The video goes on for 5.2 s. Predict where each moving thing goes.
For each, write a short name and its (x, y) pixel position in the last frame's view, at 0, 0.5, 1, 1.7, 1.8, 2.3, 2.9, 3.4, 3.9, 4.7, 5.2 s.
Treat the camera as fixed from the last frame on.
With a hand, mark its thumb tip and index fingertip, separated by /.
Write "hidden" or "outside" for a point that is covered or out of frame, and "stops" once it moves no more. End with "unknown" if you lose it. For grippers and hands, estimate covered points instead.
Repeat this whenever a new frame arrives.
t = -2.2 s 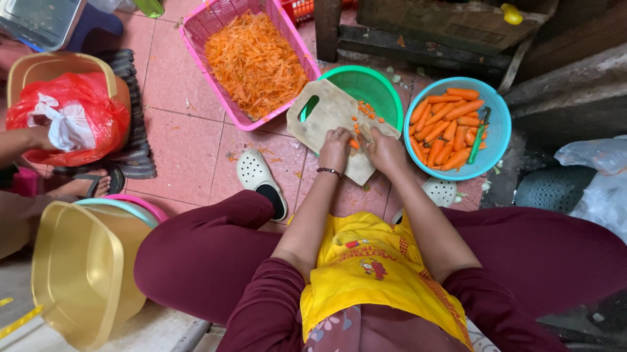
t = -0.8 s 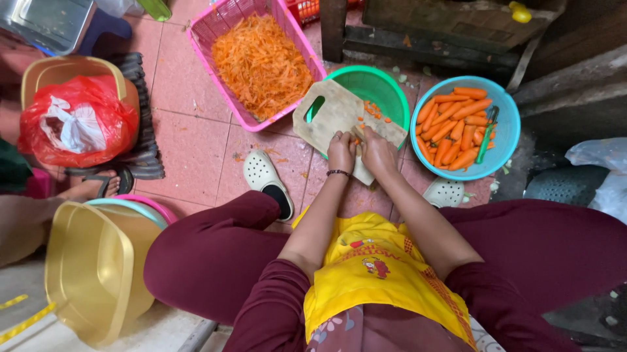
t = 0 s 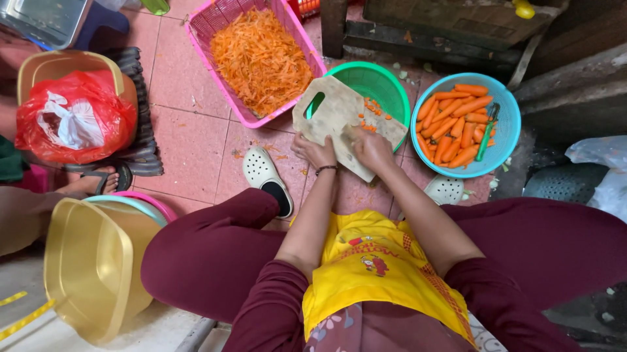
beige cutting board: (347, 125) (336, 135) (348, 137) (352, 140) (351, 141) (343, 136) stops
crinkle cutter with wooden handle: (350, 136) (361, 106) (386, 103) (428, 121) (428, 122) (395, 138) (369, 135) (361, 136) (395, 169) (355, 136) (359, 141)
small peeled carrot: hidden hidden hidden hidden hidden (376, 139) (358, 146) (358, 147) (354, 133) (353, 146) (352, 144)
left hand: (329, 137)/(300, 131) (317, 143)/(287, 134) (325, 143)/(297, 132) (343, 138)/(322, 118) (347, 138)/(330, 116) (377, 152)/(384, 119) (362, 151)/(360, 142) (362, 151)/(361, 144) (355, 140)/(351, 128) (355, 151)/(355, 145) (350, 145)/(348, 138)
right hand: (352, 144)/(351, 135) (368, 115)/(366, 110) (392, 108)/(394, 110) (426, 116)/(430, 115) (427, 115)/(430, 116) (398, 131)/(395, 129) (367, 144)/(374, 136) (368, 142)/(367, 139) (399, 166)/(399, 162) (361, 145)/(361, 140) (363, 150)/(367, 148)

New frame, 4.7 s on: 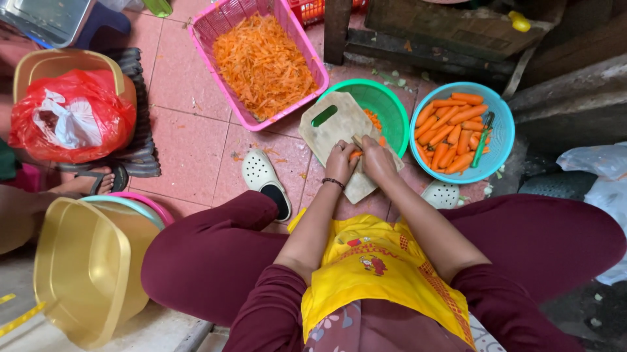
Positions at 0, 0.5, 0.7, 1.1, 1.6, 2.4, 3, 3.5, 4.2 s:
small peeled carrot: (357, 154) (355, 151) (355, 152) (354, 152) (352, 149) (354, 148) (355, 146) (355, 148) (358, 140)
left hand: (359, 158)/(358, 152) (353, 152)/(351, 145) (354, 154)/(351, 147) (354, 155)/(352, 149) (355, 153)/(351, 147) (351, 151)/(347, 144) (351, 152)/(351, 145) (355, 156)/(353, 148) (353, 151)/(351, 151)

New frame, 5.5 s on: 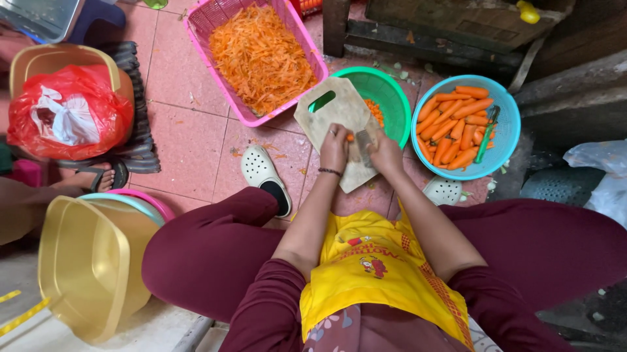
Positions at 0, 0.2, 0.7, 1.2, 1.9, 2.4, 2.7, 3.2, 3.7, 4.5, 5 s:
crinkle cutter with wooden handle: (367, 143) (367, 136) (358, 139) (361, 138) (356, 142) (371, 132) (368, 137) (360, 136) (358, 136) (358, 136) (387, 125)
small peeled carrot: (350, 138) (353, 137) (338, 129) (355, 146) (357, 142) (358, 139) (353, 141) (355, 140) (354, 141) (353, 143) (365, 138)
left hand: (348, 137)/(351, 137) (346, 144)/(349, 133) (341, 134)/(338, 127) (355, 147)/(351, 142) (353, 146)/(352, 144) (353, 143)/(360, 140) (351, 147)/(349, 139) (355, 144)/(355, 139) (353, 145)/(353, 142) (352, 146)/(350, 145) (362, 151)/(350, 130)
right hand: (369, 147)/(374, 139) (368, 145)/(373, 134) (361, 146)/(365, 139) (366, 149)/(367, 144) (364, 151)/(362, 143) (375, 142)/(380, 136) (372, 148)/(376, 142) (368, 144)/(366, 138) (364, 146)/(363, 133) (366, 145)/(365, 138) (387, 130)/(391, 120)

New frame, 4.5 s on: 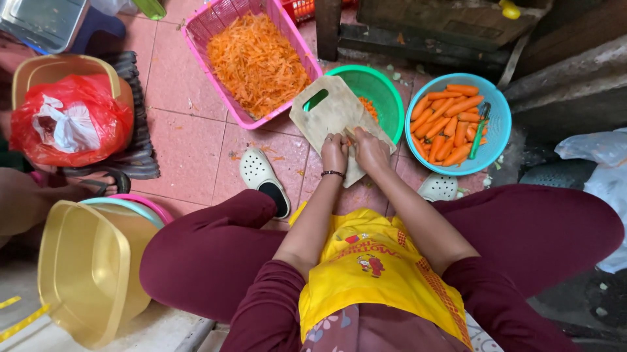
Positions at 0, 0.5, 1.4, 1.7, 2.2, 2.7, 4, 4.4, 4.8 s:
crinkle cutter with wooden handle: (351, 135) (379, 123) (409, 119) (409, 121) (431, 115) (436, 116) (349, 136) stops
small peeled carrot: (347, 143) (358, 137) (377, 113) (380, 112) hidden hidden hidden hidden hidden
left hand: (346, 145)/(344, 145) (356, 150)/(343, 130) (378, 119)/(371, 118) (379, 120)/(383, 108) (389, 118)/(389, 121) (410, 101)/(409, 98) (344, 144)/(342, 142) stops
right hand: (359, 144)/(358, 137) (379, 128)/(382, 118) (408, 126)/(413, 121) (409, 128)/(413, 122) (428, 122)/(438, 113) (432, 121)/(438, 117) (355, 147)/(355, 140) (355, 146)/(354, 138) (353, 147)/(353, 134)

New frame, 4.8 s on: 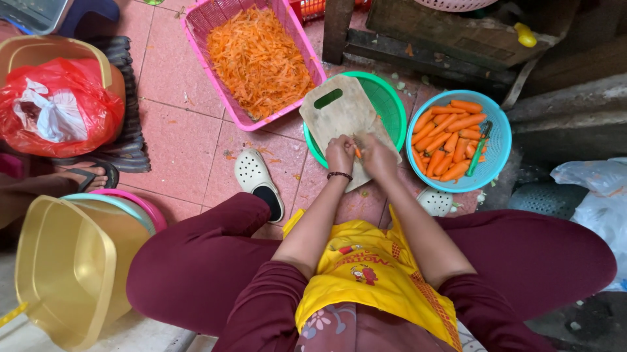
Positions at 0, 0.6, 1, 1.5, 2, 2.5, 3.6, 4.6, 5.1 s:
crinkle cutter with wooden handle: (359, 143) (361, 144) (363, 143) (368, 143) (367, 141) (357, 141) (373, 142) (371, 138) (362, 139)
left hand: (355, 148)/(351, 146) (355, 148)/(351, 147) (354, 149)/(352, 147) (355, 147)/(350, 145) (357, 150)/(353, 145) (356, 150)/(352, 145) (367, 160)/(361, 143) (362, 155)/(360, 144) (362, 154)/(359, 148)
right hand: (364, 153)/(365, 140) (366, 155)/(367, 141) (365, 154)/(370, 139) (371, 155)/(374, 148) (370, 154)/(374, 148) (366, 152)/(364, 142) (377, 153)/(380, 149) (375, 149)/(379, 144) (370, 151)/(369, 137)

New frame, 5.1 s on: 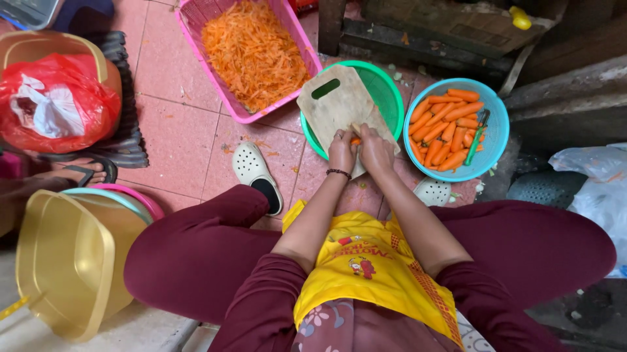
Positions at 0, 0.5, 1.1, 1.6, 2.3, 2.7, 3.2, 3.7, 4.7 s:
beige cutting board: (345, 118) (345, 118) (351, 122) (344, 122) (346, 130) stops
crinkle cutter with wooden handle: (357, 129) (358, 132) (364, 133) (387, 107) (432, 129) (436, 131) (449, 121) (460, 118) (370, 103)
short carrot chunk: (355, 142) (356, 144) (357, 144) (379, 109) hidden hidden hidden hidden hidden
left hand: (357, 145)/(354, 138) (355, 145)/(354, 141) (342, 141)/(344, 131) (338, 139)/(327, 124) (335, 141)/(306, 135) (357, 132)/(353, 123) (340, 121)/(345, 120) (354, 124)/(366, 111) (360, 148)/(366, 134)
right hand: (364, 141)/(363, 127) (365, 144)/(365, 130) (369, 142)/(372, 131) (392, 119)/(394, 114) (431, 123)/(439, 120) (430, 124)/(428, 129) (444, 115)/(443, 118) (457, 111)/(454, 115) (373, 114)/(377, 103)

